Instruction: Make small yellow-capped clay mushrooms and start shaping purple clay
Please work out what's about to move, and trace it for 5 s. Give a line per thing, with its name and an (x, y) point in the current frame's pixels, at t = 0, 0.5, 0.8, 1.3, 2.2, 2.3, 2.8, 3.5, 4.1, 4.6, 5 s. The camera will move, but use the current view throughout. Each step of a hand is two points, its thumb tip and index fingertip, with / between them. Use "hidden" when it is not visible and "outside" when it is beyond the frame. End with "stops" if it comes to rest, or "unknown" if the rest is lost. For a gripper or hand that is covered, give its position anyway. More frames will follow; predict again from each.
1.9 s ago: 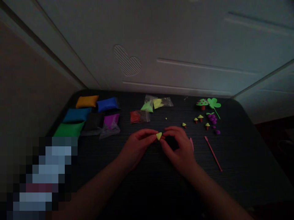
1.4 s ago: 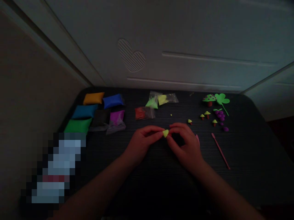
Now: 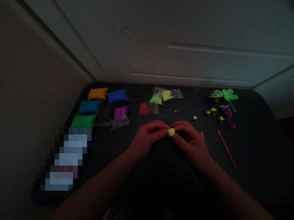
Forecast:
small yellow-capped clay mushroom: (171, 132) (169, 129) (166, 127) (168, 130) (168, 130) (168, 130) (169, 130) (170, 130) (170, 130) (166, 126) (168, 129)
left hand: (168, 132)/(169, 128) (166, 129)/(165, 126) (162, 125)/(162, 123) (165, 128)/(165, 125) (165, 127)/(166, 127) (165, 127)/(165, 127) (166, 128)/(166, 127) (166, 130)/(166, 126) (168, 130)/(167, 127) (164, 126)/(165, 121) (166, 129)/(166, 124)
right hand: (173, 135)/(172, 132) (174, 134)/(171, 131) (172, 138)/(173, 131) (173, 137)/(172, 132) (172, 136)/(173, 132) (172, 136)/(173, 131) (172, 136)/(172, 133) (177, 134)/(175, 129) (175, 133)/(174, 129) (177, 133)/(175, 127) (172, 136)/(171, 130)

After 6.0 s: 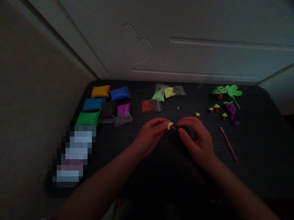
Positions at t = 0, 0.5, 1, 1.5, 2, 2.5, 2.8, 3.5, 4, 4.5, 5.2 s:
small yellow-capped clay mushroom: (170, 125) (173, 131) (173, 132) (175, 132) (175, 131) (175, 131) (175, 131) (176, 131) (176, 130) (175, 130) (174, 128)
left hand: (169, 124)/(169, 122) (171, 127)/(172, 128) (172, 128)/(171, 130) (172, 128)/(172, 129) (172, 128)/(173, 129) (173, 129)/(174, 128) (173, 129)/(174, 127) (174, 131)/(175, 128) (174, 131)/(174, 127) (173, 131)/(174, 126) (171, 127)/(172, 125)

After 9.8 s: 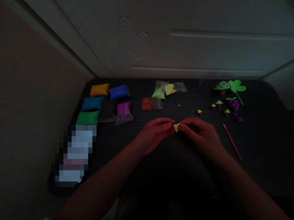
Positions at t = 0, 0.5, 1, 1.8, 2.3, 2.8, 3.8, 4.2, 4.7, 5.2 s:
right hand: (180, 127)/(178, 127) (181, 129)/(177, 127) (179, 132)/(180, 121) (176, 135)/(174, 126) (176, 135)/(174, 126) (179, 132)/(177, 122) (180, 128)/(179, 126) stops

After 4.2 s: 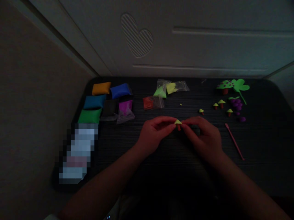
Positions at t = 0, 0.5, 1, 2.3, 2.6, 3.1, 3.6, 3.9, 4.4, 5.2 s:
right hand: (183, 127)/(181, 125) (183, 129)/(180, 126) (182, 129)/(179, 127) (182, 128)/(179, 125) (182, 127)/(179, 125) (180, 128)/(178, 124) (180, 128)/(178, 126) (181, 128)/(177, 125) (182, 128)/(177, 121) (181, 128)/(175, 122)

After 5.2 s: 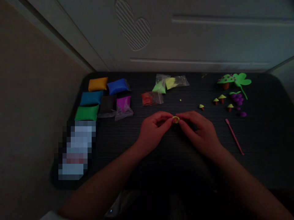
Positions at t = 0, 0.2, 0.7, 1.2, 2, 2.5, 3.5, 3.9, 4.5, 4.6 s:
small yellow-capped clay mushroom: (176, 120) (176, 120) (176, 120) (176, 121) (176, 119) (176, 119) (183, 111) (212, 93) (209, 93) (209, 93)
left hand: (175, 120)/(174, 118) (173, 120)/(174, 119) (174, 121)/(176, 119) (174, 118)/(177, 116) (172, 120)/(172, 116) (175, 122)/(176, 116) (170, 118)/(170, 111) (167, 115)/(169, 113) stops
right hand: (181, 124)/(175, 117) (181, 123)/(175, 117) (181, 124)/(177, 118) (181, 123)/(177, 120) (179, 125)/(178, 121) (180, 124)/(178, 120) (188, 117)/(186, 114) (215, 98)/(214, 97) (211, 101)/(212, 100) (218, 100)/(217, 100)

